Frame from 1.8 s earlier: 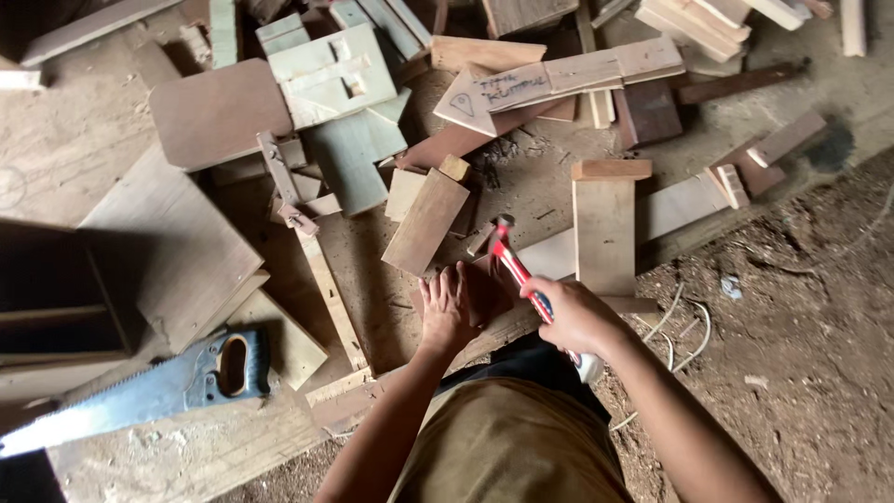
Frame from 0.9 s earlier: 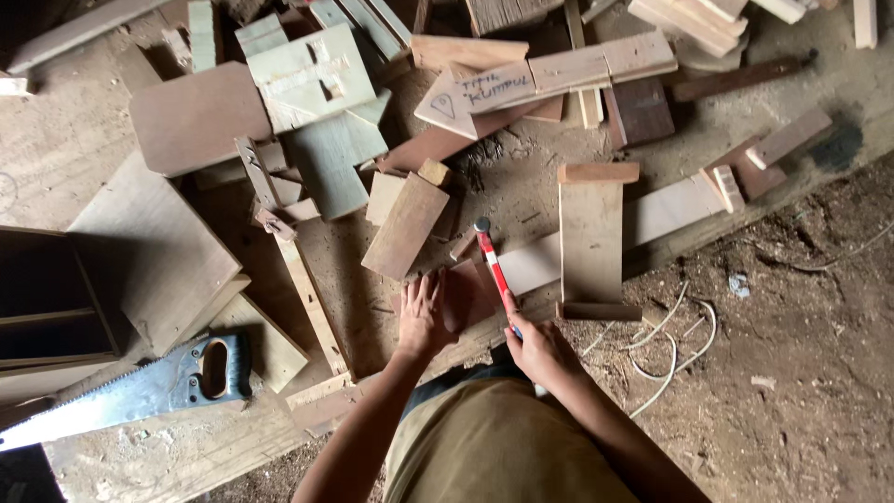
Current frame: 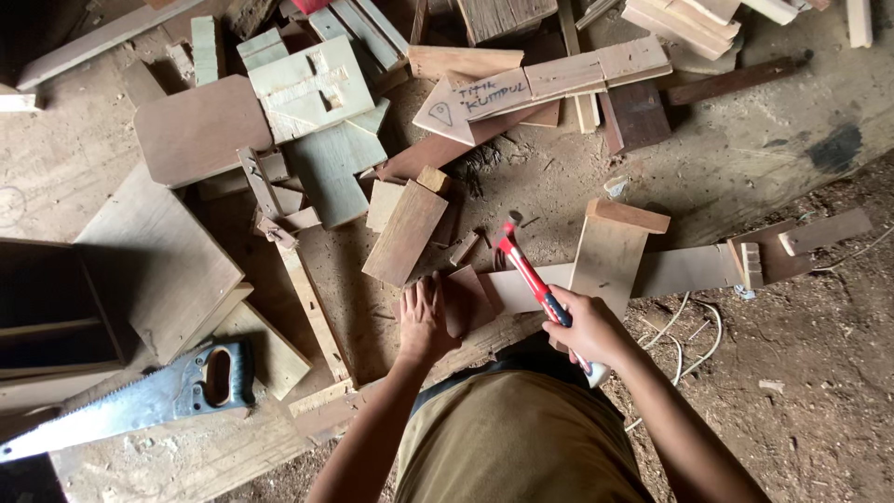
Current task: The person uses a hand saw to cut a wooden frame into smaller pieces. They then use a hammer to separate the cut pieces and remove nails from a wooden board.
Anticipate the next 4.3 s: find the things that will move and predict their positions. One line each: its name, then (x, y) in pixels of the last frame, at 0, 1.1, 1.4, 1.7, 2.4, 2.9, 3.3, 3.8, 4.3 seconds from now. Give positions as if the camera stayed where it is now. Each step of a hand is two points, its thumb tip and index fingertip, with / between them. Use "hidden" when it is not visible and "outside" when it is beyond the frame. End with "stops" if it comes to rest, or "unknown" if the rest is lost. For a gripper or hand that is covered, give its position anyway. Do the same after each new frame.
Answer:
red claw hammer: (541, 291) (493, 299) (492, 300) (479, 289) (480, 272) (502, 231) (533, 195) (544, 214) (503, 257)
long wooden plank with nailed-on boards and blocks: (629, 275) (631, 277) (634, 275) (635, 274) (634, 287) (654, 276) (650, 279) (649, 281) (621, 289)
left hand: (460, 345)/(434, 270) (477, 339)/(447, 261) (497, 304)/(496, 268) (491, 294)/(488, 281) (488, 275)/(491, 277) (491, 274)/(453, 224) (462, 294)/(451, 284) (441, 303)/(433, 284) (402, 333)/(397, 326)
right hand: (543, 327)/(539, 290) (515, 335)/(499, 323) (512, 363)/(506, 345) (481, 364)/(504, 352) (473, 291)/(492, 300) (503, 224)/(508, 240) (581, 154)/(573, 187) (513, 283)/(535, 279) (525, 315)/(524, 284)

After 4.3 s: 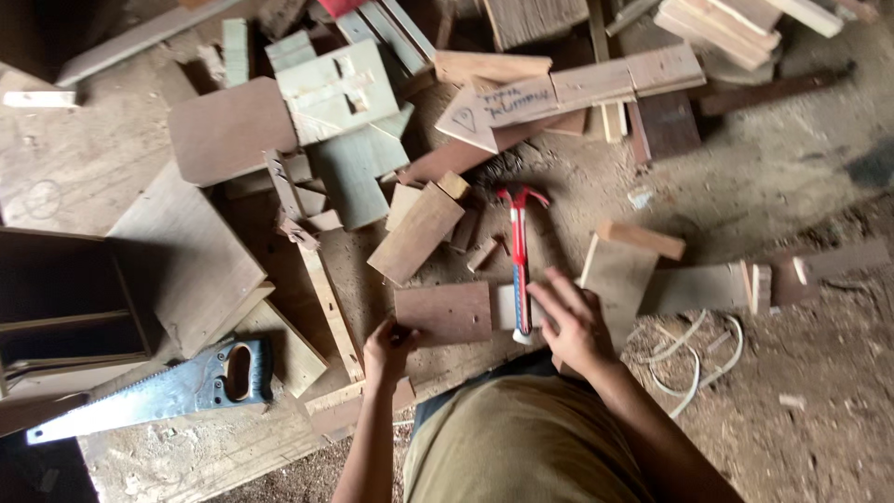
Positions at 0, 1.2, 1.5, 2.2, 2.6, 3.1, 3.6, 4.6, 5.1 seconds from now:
long wooden plank with nailed-on boards and blocks: (636, 291) (627, 294) (636, 308) (654, 312) (641, 307) (653, 304) (666, 301) (647, 287) (634, 254)
left hand: (415, 332)/(410, 324) (403, 340)/(395, 325) (396, 343)/(384, 321) (429, 319)/(410, 296) (561, 322)/(534, 271) (562, 315)/(546, 268) (522, 310)/(503, 288) (520, 320)/(509, 318) (555, 309)/(542, 305)
right hand: (537, 316)/(537, 284) (526, 323)/(548, 322) (527, 316)/(550, 316) (634, 280)/(633, 281) (652, 302)/(671, 271) (661, 294)/(677, 266) (669, 289)/(687, 264) (746, 281)/(689, 248) (662, 220)/(658, 206)

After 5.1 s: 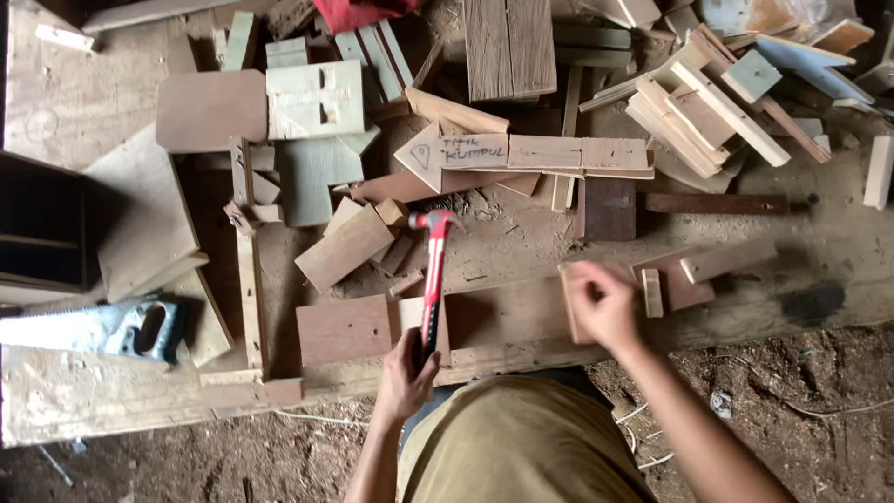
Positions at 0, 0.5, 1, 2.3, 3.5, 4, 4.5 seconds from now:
red claw hammer: (433, 279) (542, 262) (515, 282) (495, 313) (515, 335) (504, 366) (454, 386)
long wooden plank with nailed-on boards and blocks: (538, 310) (569, 310) (560, 325) (545, 321) (539, 320) (536, 317) (537, 327)
left hand: (434, 351)/(426, 343) (436, 309)/(427, 316) (398, 345)/(391, 308) (422, 351)/(420, 328) (347, 342)/(343, 331) (365, 338)/(377, 332) (361, 339)/(380, 333)
right hand: (572, 285)/(570, 270) (533, 291)/(541, 283) (504, 321)/(522, 299) (532, 342)/(536, 321) (524, 365)/(542, 358) (489, 397)/(507, 408) (458, 420)/(462, 400)

